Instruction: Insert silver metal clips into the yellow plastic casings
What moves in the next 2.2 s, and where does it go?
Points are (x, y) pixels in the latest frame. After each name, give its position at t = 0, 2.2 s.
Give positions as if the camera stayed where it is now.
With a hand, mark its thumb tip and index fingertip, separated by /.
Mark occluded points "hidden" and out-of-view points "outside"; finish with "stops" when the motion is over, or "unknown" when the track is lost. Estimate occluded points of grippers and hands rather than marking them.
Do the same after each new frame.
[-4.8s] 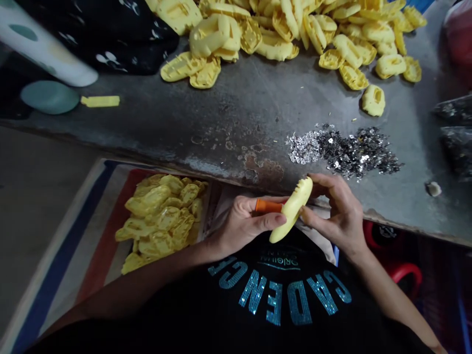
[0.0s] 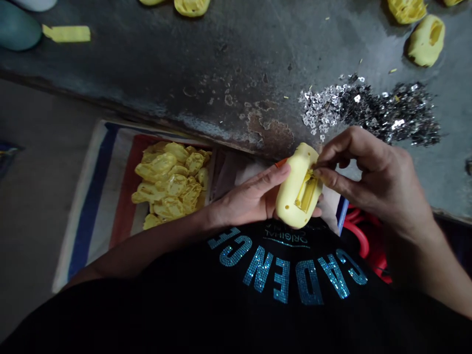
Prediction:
left hand: (292, 160)/(319, 164) (156, 200)/(109, 185)
right hand: (316, 171)/(323, 170) outside

